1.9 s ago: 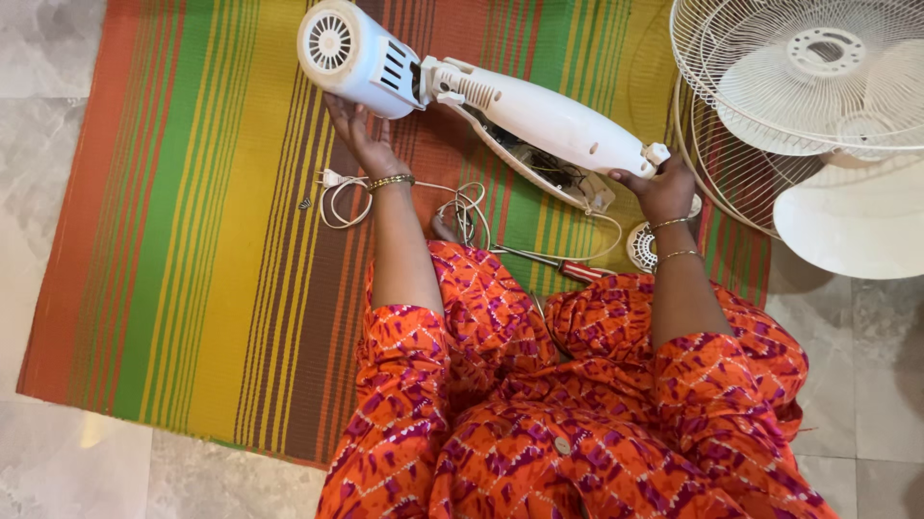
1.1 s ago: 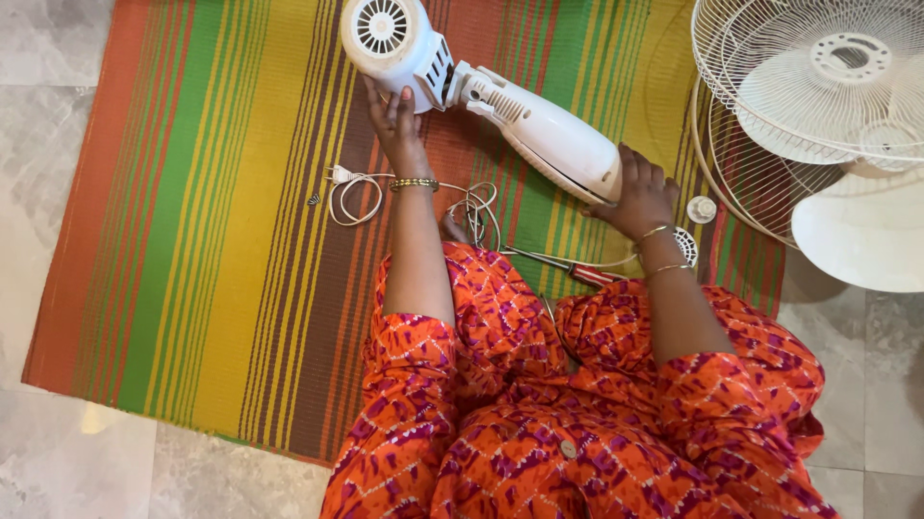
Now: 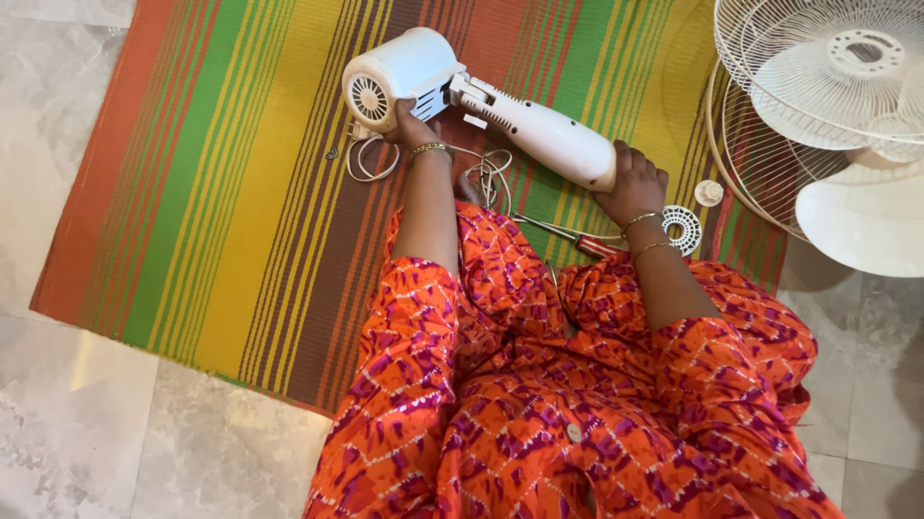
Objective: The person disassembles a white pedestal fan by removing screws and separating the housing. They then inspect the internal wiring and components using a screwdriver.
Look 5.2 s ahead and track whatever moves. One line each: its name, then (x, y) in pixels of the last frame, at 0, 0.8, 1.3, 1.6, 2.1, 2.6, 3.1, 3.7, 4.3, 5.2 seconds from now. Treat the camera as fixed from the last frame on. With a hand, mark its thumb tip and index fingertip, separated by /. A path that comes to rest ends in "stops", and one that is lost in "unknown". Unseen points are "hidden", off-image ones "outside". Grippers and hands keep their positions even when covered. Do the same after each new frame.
left hand: (413, 101)/(397, 120) (470, 112)/(474, 115) (474, 113)/(469, 116) (479, 121)/(476, 116) (466, 123)/(475, 125) (455, 101)/(470, 120) (437, 114)/(450, 108) (467, 122)/(474, 126) (468, 116)/(477, 123) (465, 117)/(475, 119)

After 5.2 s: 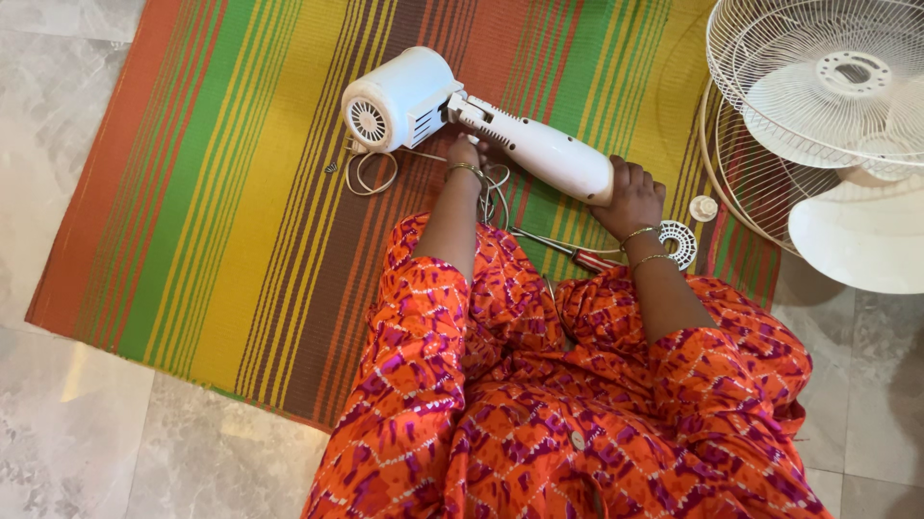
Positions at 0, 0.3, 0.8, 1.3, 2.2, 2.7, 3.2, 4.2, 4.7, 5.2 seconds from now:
small white plastic wing knob: (474, 140) (472, 139) (469, 137) (472, 140) (469, 145) (468, 147) (469, 148) (476, 152) (401, 163) (317, 175)
left hand: (463, 133)/(473, 134) (449, 132)/(455, 131) (447, 129)/(468, 132) (442, 125)/(437, 116) (477, 138)/(480, 142) (448, 141)/(456, 141) (449, 136)/(453, 140) (469, 144)/(464, 141) (449, 124)/(460, 127) (329, 162)/(320, 158)

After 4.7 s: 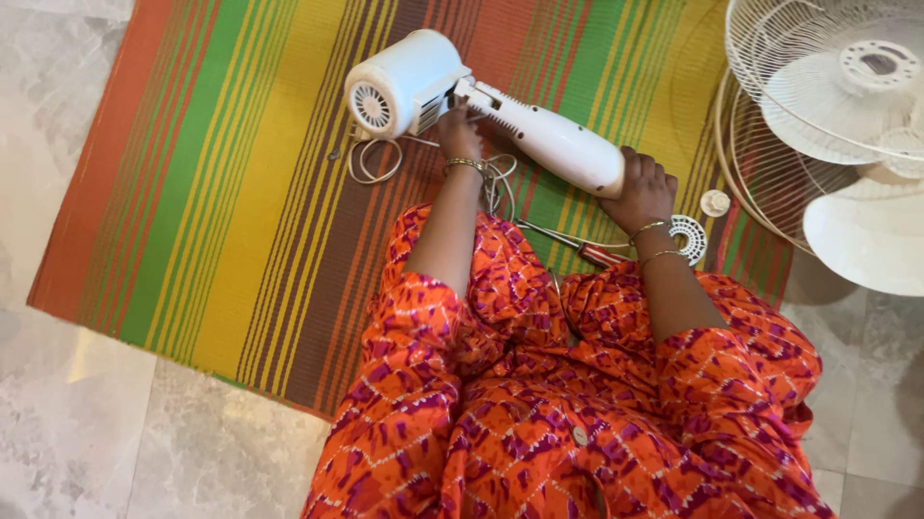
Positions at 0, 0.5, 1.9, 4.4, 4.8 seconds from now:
white fan motor and stand housing: (498, 111) (510, 105) (550, 134) (571, 128) (550, 135)
small white plastic wing knob: (412, 142) (327, 154) (372, 153) stops
screwdriver with stars-and-stripes handle: (591, 252) (591, 252) (591, 252) (666, 1) (633, 7)
left hand: (459, 103)/(470, 106) (335, 140)/(326, 135) (502, 131)/(474, 90) (516, 134)/(518, 137) (506, 121)/(517, 137)
right hand: (599, 203)/(625, 149) (606, 202)/(637, 150) (643, 195)/(656, 150) outside (659, 15)/outside

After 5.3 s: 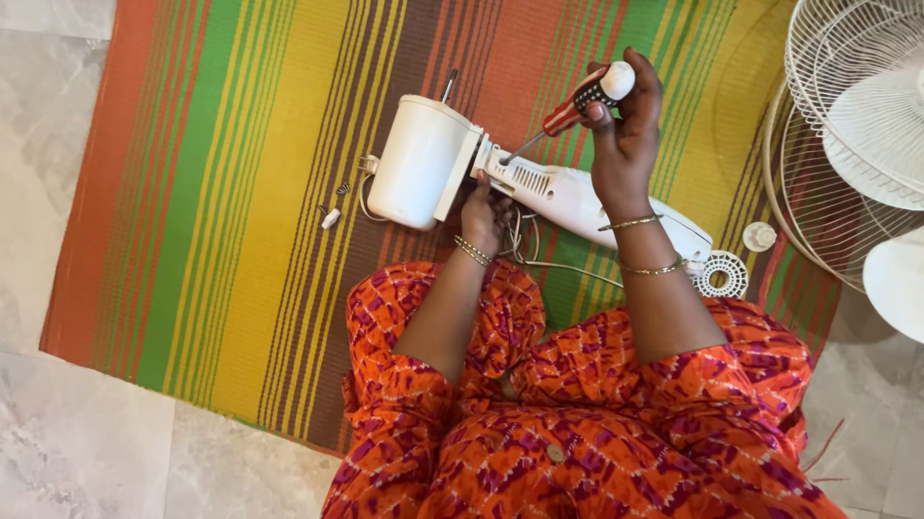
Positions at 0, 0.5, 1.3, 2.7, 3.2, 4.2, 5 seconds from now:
screwdriver with stars-and-stripes handle: (566, 115) (566, 114) (534, 88) (534, 90) (535, 97) (536, 90) (542, 89)
left hand: (482, 173)/(499, 183) (483, 174)/(501, 185) (480, 177)/(495, 193) (463, 194)/(487, 190) stops
right hand: (591, 101)/(630, 56) (594, 99)/(636, 59) (550, 59)/(583, 8) (553, 63)/(579, 27) (534, 80)/(584, 21) (565, 67)/(584, 24) (568, 70)/(586, 29)

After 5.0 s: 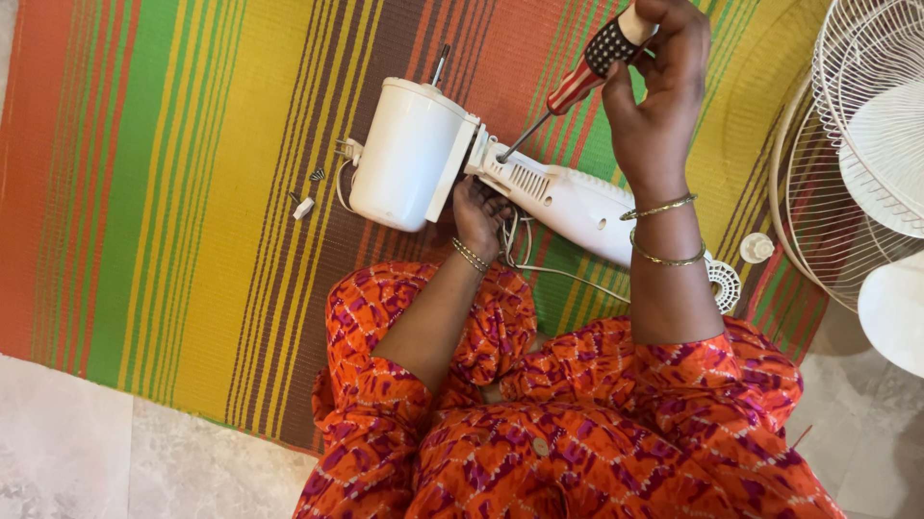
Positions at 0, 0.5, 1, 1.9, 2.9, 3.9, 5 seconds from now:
screwdriver with stars-and-stripes handle: (575, 87) (573, 93) (566, 97) (567, 97) (563, 102) (549, 106) (568, 100)
right hand: (607, 65)/(640, 19) (604, 67)/(648, 21) (603, 84)/(627, 40) (602, 87)/(623, 38) (607, 71)/(624, 31) (570, 77)/(606, 42) (616, 59)/(628, 26)

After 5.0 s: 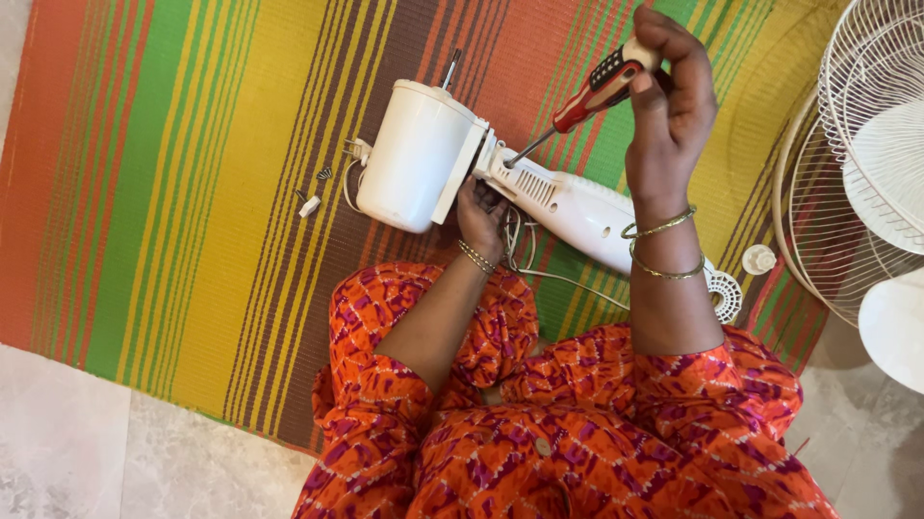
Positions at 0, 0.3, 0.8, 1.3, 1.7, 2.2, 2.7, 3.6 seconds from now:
screwdriver with stars-and-stripes handle: (579, 107) (582, 107) (571, 107) (567, 109) (567, 109) (569, 105) (560, 106) (567, 108)
right hand: (629, 67)/(642, 36) (614, 68)/(650, 44) (592, 76)/(648, 39) (587, 79)/(627, 33) (582, 81)/(628, 22) (591, 87)/(629, 27) (582, 92)/(619, 26) (596, 87)/(627, 30)

